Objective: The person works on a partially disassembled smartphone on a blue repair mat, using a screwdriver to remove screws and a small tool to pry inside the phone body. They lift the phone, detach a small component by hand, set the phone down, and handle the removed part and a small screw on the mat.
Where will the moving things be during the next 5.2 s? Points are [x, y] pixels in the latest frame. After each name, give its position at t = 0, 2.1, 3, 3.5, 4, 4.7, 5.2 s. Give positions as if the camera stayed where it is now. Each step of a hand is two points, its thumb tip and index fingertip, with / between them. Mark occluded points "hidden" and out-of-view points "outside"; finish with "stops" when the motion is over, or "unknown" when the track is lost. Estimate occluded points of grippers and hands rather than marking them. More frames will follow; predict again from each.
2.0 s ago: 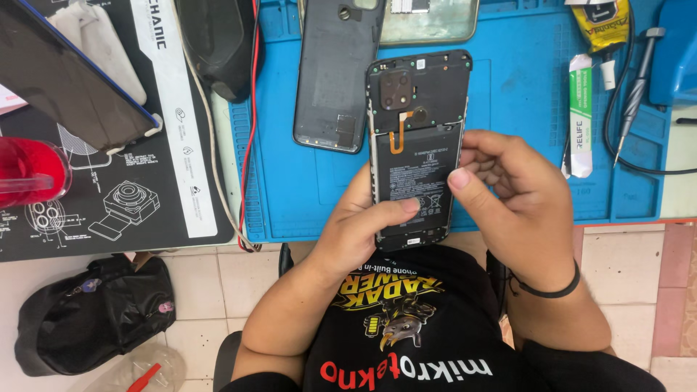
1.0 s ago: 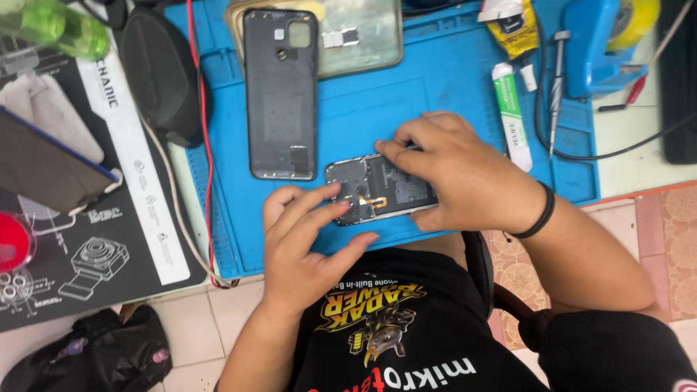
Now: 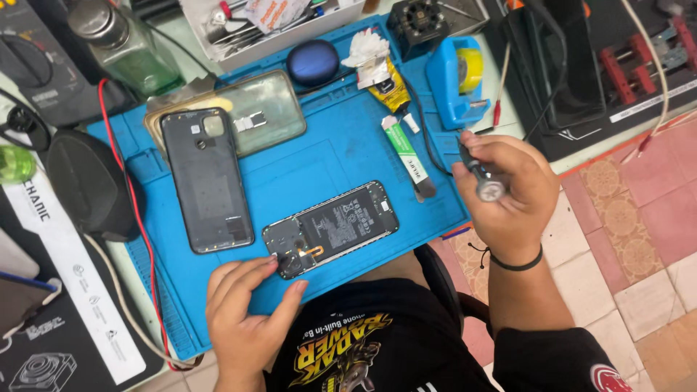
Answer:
gray precision screwdriver: [479, 169] [309, 13] [384, 145] [397, 164] [415, 164] [312, 196] [298, 213]
left hand: [299, 282]/[273, 264] [302, 283]/[276, 265] [174, 132]/[164, 128] unknown
right hand: [456, 166]/[478, 152] outside/[376, 6] [419, 126]/[422, 154] [436, 150]/[434, 176] [446, 156]/[434, 145] [325, 192]/[327, 182] [312, 209]/[328, 196]

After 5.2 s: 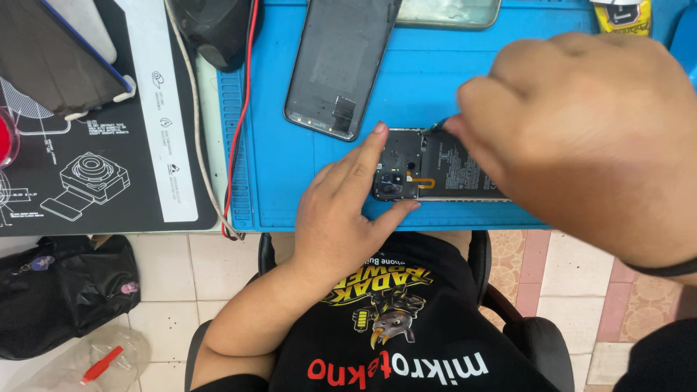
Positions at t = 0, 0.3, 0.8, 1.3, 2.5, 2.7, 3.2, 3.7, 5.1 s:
gray precision screwdriver: [444, 126] [441, 128] [435, 132] [467, 129] [454, 151] [448, 151] hidden hidden [479, 164]
left hand: [414, 208]/[380, 122] [415, 208]/[375, 121] [417, 209]/[380, 125] [408, 188]/[384, 146] [413, 203]/[380, 130] [412, 204]/[381, 131] [411, 201]/[382, 135] [411, 197]/[385, 133] [397, 186]/[388, 169]
right hand: [463, 131]/[503, 123] [471, 140]/[462, 110] [465, 145]/[444, 98] [483, 141]/[478, 116] [477, 167]/[477, 151] [470, 179]/[501, 161] [469, 180]/[470, 166] [474, 144]/[459, 120] [487, 157]/[493, 145]

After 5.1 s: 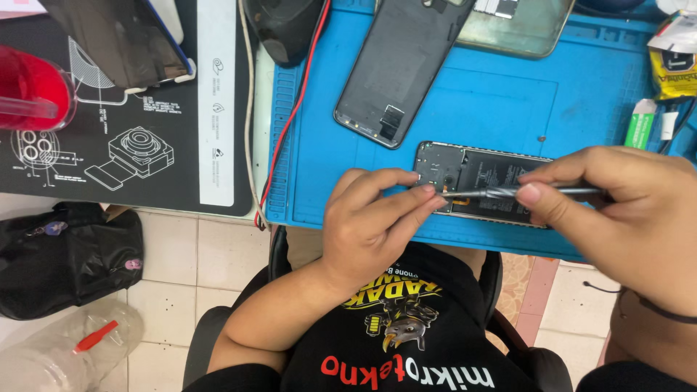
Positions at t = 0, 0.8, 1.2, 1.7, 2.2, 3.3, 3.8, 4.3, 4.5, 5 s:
gray precision screwdriver: [521, 193] [492, 142] hidden hidden hidden [542, 141] [548, 123] [555, 102] [558, 93] [536, 129]
left hand: [438, 204]/[432, 187] [447, 216]/[413, 131] [443, 215]/[407, 129] [444, 217]/[407, 130] [444, 217]/[407, 129] [442, 204]/[420, 164] [443, 206]/[421, 166] [446, 206]/[425, 161] [446, 207]/[425, 161] [448, 207]/[424, 154]
right hand: [530, 187]/[537, 176] [494, 139]/[519, 133] [470, 166]/[461, 127] [484, 169]/[441, 119] [468, 167]/[459, 121] [550, 151]/[555, 132] unknown

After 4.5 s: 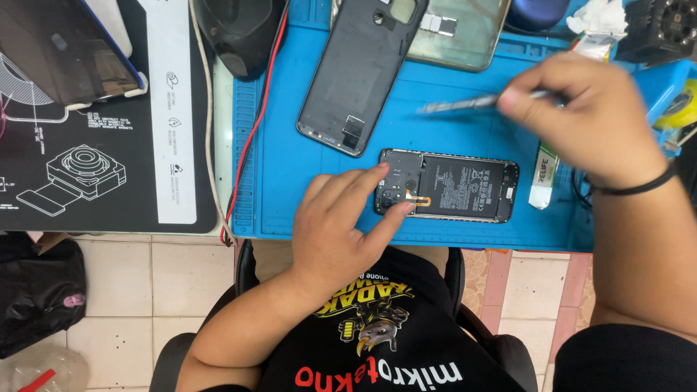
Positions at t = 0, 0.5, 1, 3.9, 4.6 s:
opened black smartphone with exposed battery: [446, 186] [448, 186] [445, 187] [378, 147] [454, 183]
gray precision screwdriver: [492, 101] [478, 133] [479, 165] hidden [472, 167]
left hand: [406, 207]/[384, 166] [408, 208]/[382, 159] [406, 220]/[377, 144] [355, 114]/[349, 101] [413, 218]/[361, 122]
right hand: [502, 105]/[509, 97] [491, 134]/[498, 137] [495, 170]/[510, 157] [367, 126]/[381, 110] [484, 173]/[484, 156]

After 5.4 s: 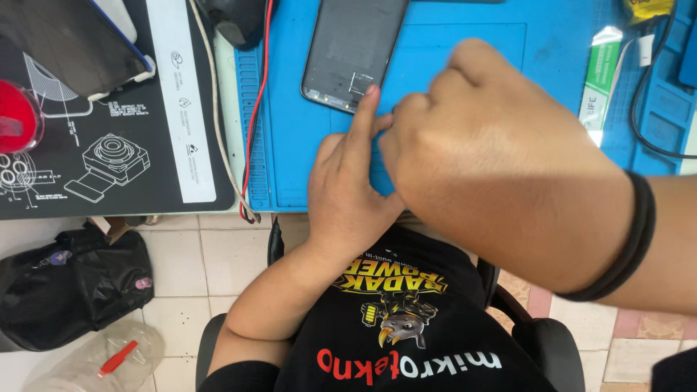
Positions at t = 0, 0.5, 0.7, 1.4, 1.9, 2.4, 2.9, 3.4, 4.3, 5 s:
left hand: [420, 180]/[370, 87] [428, 183]/[367, 85] [429, 183]/[368, 86] [428, 184]/[375, 87] [429, 185]/[377, 88] [428, 184]/[377, 89] [427, 183]/[419, 128] [430, 182]/[421, 130] [428, 183]/[393, 97] [427, 183]/[392, 97]
right hand: [430, 160]/[431, 146] [442, 157]/[424, 128] [435, 157]/[412, 125] [456, 132]/[454, 109] [472, 128]/[482, 113] [442, 142]/[477, 135] [441, 143]/[464, 130] [442, 149]/[465, 133] [451, 159]/[447, 127] [472, 153]/[440, 113]

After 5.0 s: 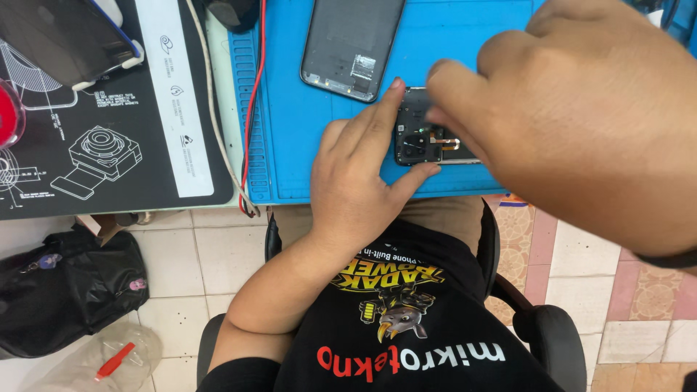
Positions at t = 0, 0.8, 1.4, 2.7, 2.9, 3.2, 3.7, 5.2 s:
gray precision screwdriver: hidden [485, 113] [492, 121] [465, 132] [479, 144] [495, 142] [490, 146] [491, 136]
left hand: [433, 170]/[398, 80] [434, 171]/[404, 89] [433, 171]/[405, 92] [430, 174]/[405, 95] stops
right hand: [482, 136]/[448, 96] [497, 116]/[489, 97] [519, 108]/[529, 96] [497, 138]/[487, 109] [488, 137]/[490, 110] [505, 146]/[505, 124] [502, 149]/[513, 135] [499, 185]/[473, 141]

